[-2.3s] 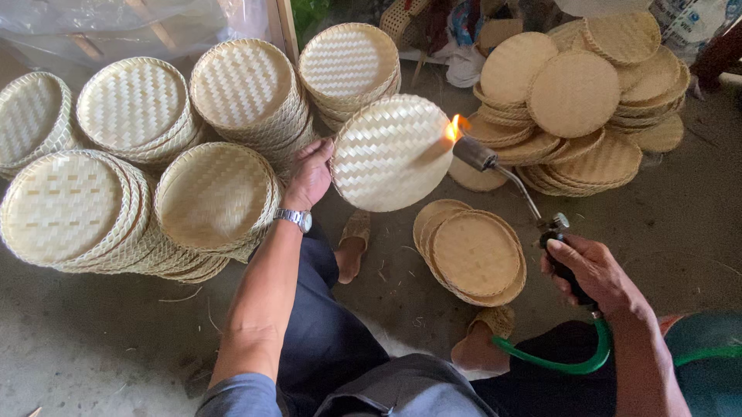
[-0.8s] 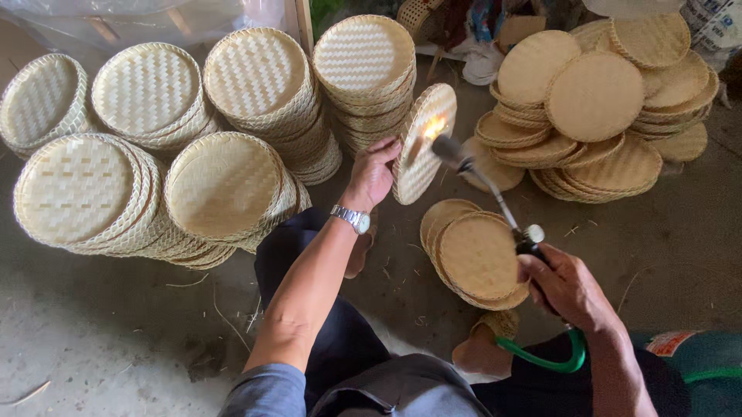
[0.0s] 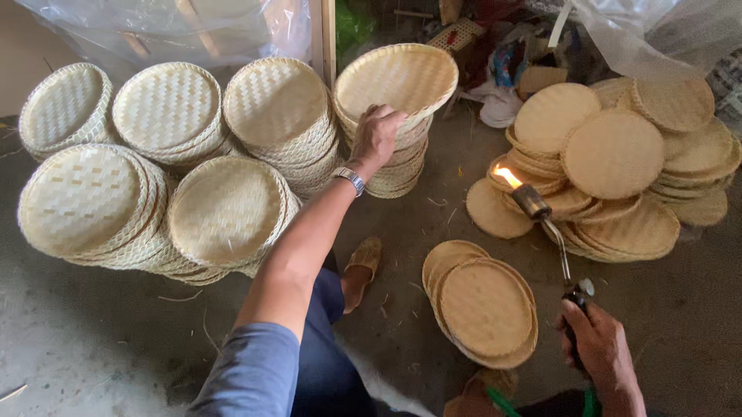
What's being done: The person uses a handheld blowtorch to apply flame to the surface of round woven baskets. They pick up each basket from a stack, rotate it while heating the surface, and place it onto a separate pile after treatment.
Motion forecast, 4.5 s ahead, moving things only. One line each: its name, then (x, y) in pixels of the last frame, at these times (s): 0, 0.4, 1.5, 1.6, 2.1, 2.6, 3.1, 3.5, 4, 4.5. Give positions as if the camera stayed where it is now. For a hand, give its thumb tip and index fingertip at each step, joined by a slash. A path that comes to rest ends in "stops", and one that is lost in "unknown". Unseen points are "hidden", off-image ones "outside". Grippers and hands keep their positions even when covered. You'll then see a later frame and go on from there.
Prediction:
blowtorch with green hose: (565, 264) (562, 257) (580, 242) (576, 243) (579, 254) (558, 273) (518, 283) (542, 278) (559, 272) (560, 269)
round woven bamboo basket: (397, 85) (381, 86) stops
round woven bamboo basket: (485, 308) (485, 308) (477, 296) (477, 298) (472, 262) (439, 165) (422, 150) (428, 153) (432, 173) (434, 198)
left hand: (396, 124)/(406, 119) (382, 121)/(393, 114) (437, 294)/(432, 282) (438, 295)/(432, 286) (433, 277)/(430, 270) (402, 199)/(400, 194) (389, 194)/(386, 182) (384, 192)/(382, 183) (383, 195)/(382, 186) (383, 203)/(385, 197)
right hand: (571, 303)/(562, 326) (568, 299)/(560, 316) (577, 282)/(569, 302) (575, 285)/(567, 306) (577, 296)/(566, 310) (563, 318)/(551, 336) (529, 326)/(526, 352) (549, 316)/(545, 343) (567, 308)/(561, 335) (569, 303)/(562, 332)

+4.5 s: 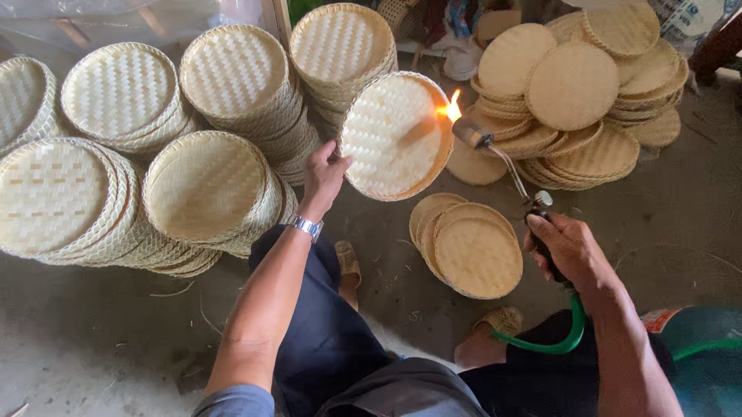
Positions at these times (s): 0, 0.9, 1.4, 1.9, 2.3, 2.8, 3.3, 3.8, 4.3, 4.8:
blowtorch with green hose: (521, 189) (507, 189) (498, 190) (501, 210) (447, 206) (544, 190) (542, 184) (516, 193) (454, 220) (468, 210)
round woven bamboo basket: (395, 136) (392, 163) (408, 179) (414, 158) (427, 166) (445, 181) (459, 223) (450, 256) (407, 196) (394, 191)
left hand: (353, 158)/(353, 153) (351, 165)/(343, 161) (370, 176)/(364, 172) (373, 179)/(373, 176) (390, 194)/(389, 181) (403, 228)/(401, 217) (395, 217)/(373, 196) (412, 210)/(420, 203) (367, 189)/(369, 188) (358, 194)/(357, 189)
right hand: (532, 217)/(529, 245) (524, 213)/(521, 242) (505, 211)/(510, 239) (511, 240)/(508, 267) (463, 238)/(463, 260) (515, 217)/(517, 229) (519, 233)/(529, 235) (512, 244)/(519, 244) (473, 262)/(474, 269) (472, 242)/(477, 261)

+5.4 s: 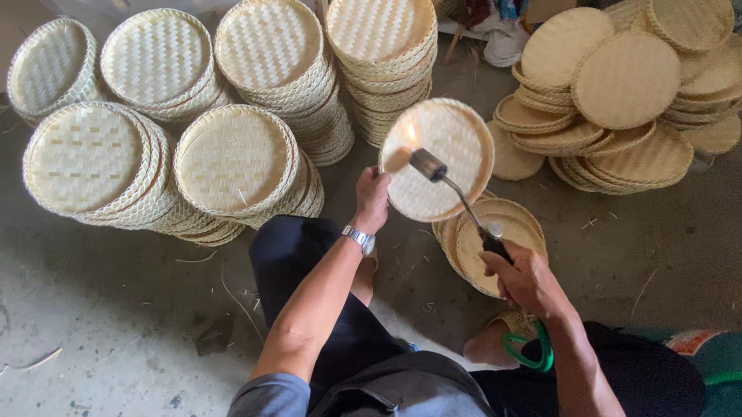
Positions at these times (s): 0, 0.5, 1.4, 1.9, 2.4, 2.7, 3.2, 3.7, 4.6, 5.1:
blowtorch with green hose: (473, 217) (505, 225) (539, 201) (532, 208) (537, 204) (530, 193) (531, 205) (553, 220) (512, 216) (537, 237)
round woven bamboo basket: (436, 160) (410, 119) (412, 132) (411, 149) (412, 159) (415, 161) (430, 183) (403, 212) (413, 186) (408, 161)
left hand: (389, 175)/(388, 167) (364, 154)/(361, 147) (361, 156)/(360, 154) (362, 161)/(363, 155) (363, 162)/(363, 155) (369, 164)/(369, 158) (383, 177)/(384, 151) (394, 212)/(396, 213) (382, 170)/(389, 176) (347, 152)/(354, 152)
right hand: (485, 253)/(491, 272) (513, 264)/(517, 284) (544, 240)/(548, 265) (542, 241)/(544, 265) (544, 236)/(543, 262) (537, 224)/(539, 248) (540, 242)/(538, 266) (558, 259)/(555, 281) (523, 253)/(520, 276) (550, 272)/(545, 298)

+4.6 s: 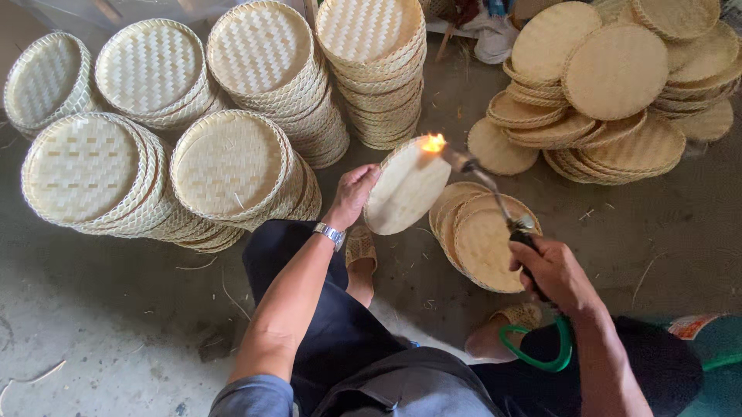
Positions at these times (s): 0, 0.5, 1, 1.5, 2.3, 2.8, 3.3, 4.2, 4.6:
blowtorch with green hose: (506, 212) (531, 232) (515, 240) (544, 207) (496, 215) (508, 228) (526, 219) (561, 186) (565, 186)
round woven bamboo basket: (408, 185) (401, 161) (392, 135) (415, 171) (404, 157) (380, 154) (397, 154) (384, 184) (374, 183)
left hand: (376, 171)/(383, 177) (342, 155)/(348, 154) (332, 145)/(340, 137) (365, 158)/(372, 165) (382, 163)/(388, 153) (346, 158)/(351, 148) (352, 159)/(362, 150) (398, 224)/(400, 222) (424, 243)/(415, 237)
right hand: (518, 248)/(516, 271) (546, 266)/(542, 292) (535, 278)/(533, 302) (558, 244)/(555, 269) (514, 252)/(527, 278) (525, 259)/(538, 285) (545, 246)/(546, 273) (578, 222)/(576, 244) (579, 220)/(577, 242)

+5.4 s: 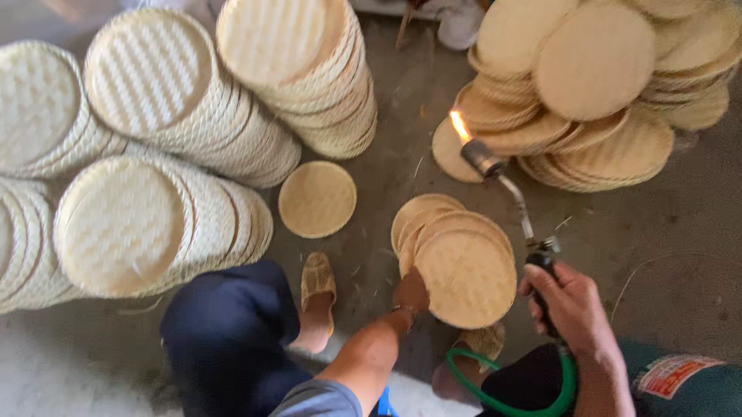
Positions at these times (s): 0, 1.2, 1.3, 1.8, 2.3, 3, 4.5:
blowtorch with green hose: (527, 227) (509, 262) (510, 259) (467, 259) (433, 261) (461, 278) (485, 256)
round woven bamboo basket: (465, 276) (405, 236) (381, 208) (265, 131) (276, 128) (318, 147) (346, 194)
left hand: (427, 288)/(412, 269) (364, 252)/(370, 246) (340, 228)/(344, 217) (260, 189)/(260, 187) (271, 191)/(268, 186) (284, 196)/(283, 185) (295, 203)/(286, 184)
right hand: (533, 269)/(527, 290) (518, 309)/(513, 333) (516, 310)/(510, 330) (474, 320)/(478, 338) (444, 317)/(453, 338) (474, 322)/(483, 348) (493, 296)/(499, 324)

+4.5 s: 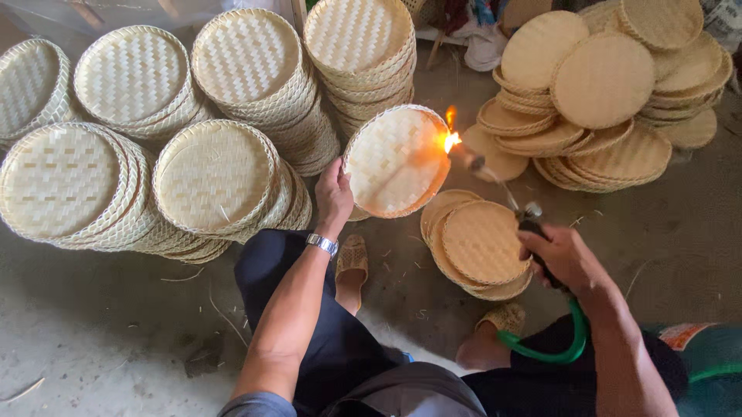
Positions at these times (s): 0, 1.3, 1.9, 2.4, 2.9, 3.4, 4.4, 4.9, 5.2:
blowtorch with green hose: (512, 203) (474, 194) (477, 201) (450, 193) (472, 261) (478, 191) (529, 199) (542, 206) (464, 224)
round woven bamboo basket: (397, 161) (397, 171) (402, 174) (406, 174) (384, 136) (404, 157) (455, 255) (421, 228) (419, 190)
left hand: (347, 174)/(341, 157) (354, 178)/(351, 161) (357, 178)/(352, 163) (361, 183)/(355, 167) (345, 175)/(343, 164) (360, 195)/(359, 185) (415, 197)/(408, 164) (385, 194)/(385, 190) (375, 185)/(371, 184)
right hand: (519, 233)/(523, 257) (492, 232)/(494, 253) (479, 234)/(480, 254) (459, 233)/(460, 249) (486, 299)/(486, 319) (485, 233)/(485, 243) (516, 256)/(525, 254) (536, 241)/(530, 259) (481, 261)/(481, 278)

